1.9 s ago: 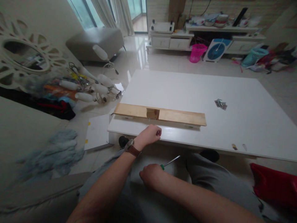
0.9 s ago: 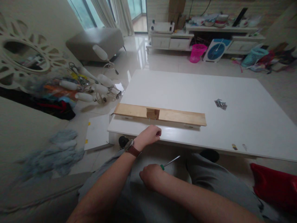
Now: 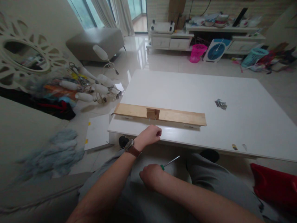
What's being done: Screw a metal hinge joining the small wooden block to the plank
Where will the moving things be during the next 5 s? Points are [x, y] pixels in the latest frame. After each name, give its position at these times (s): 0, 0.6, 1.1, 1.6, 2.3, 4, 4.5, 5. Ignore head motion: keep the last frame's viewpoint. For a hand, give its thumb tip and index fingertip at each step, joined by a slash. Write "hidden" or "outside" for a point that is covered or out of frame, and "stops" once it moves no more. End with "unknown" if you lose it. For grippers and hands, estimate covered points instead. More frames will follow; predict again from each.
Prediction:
small wooden block with hinge: [153, 114] [153, 114] [153, 114] [153, 114] [153, 114] [154, 114] [152, 126] [152, 127]
left hand: [157, 136]/[160, 138] [156, 136]/[160, 139] [156, 136]/[159, 138] [157, 137]/[161, 139] [158, 135]/[160, 138] [146, 112]/[146, 107] [147, 117]/[147, 116] [150, 119]/[147, 119]

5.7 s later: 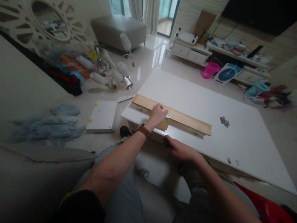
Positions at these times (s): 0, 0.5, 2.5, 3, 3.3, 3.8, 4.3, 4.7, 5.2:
green-handled screwdriver: [167, 142] [189, 122] [184, 103] [183, 104] [182, 103] stops
left hand: [165, 110]/[162, 108] [163, 106]/[160, 106] [161, 116]/[160, 117] [162, 119]/[160, 116] [162, 120]/[161, 116] stops
right hand: [168, 149]/[162, 142] [193, 116]/[200, 114] [184, 101]/[195, 96] [182, 103]/[191, 96] [180, 103]/[189, 96] [177, 104]/[189, 99] [177, 104]/[184, 97] [178, 105]/[188, 97] [179, 106]/[188, 97]

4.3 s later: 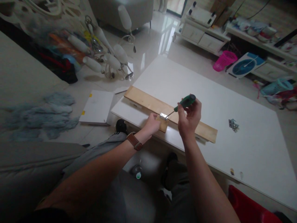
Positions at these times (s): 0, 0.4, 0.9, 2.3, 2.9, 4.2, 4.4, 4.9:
left hand: [159, 123]/[158, 117] [161, 123]/[158, 117] [161, 121]/[157, 118] [175, 110]/[177, 107] [173, 112]/[177, 105] [174, 111]/[181, 103] stops
right hand: [179, 105]/[189, 97] [180, 106]/[194, 97] [181, 108]/[193, 97] [174, 113]/[177, 107] [173, 112]/[174, 106] stops

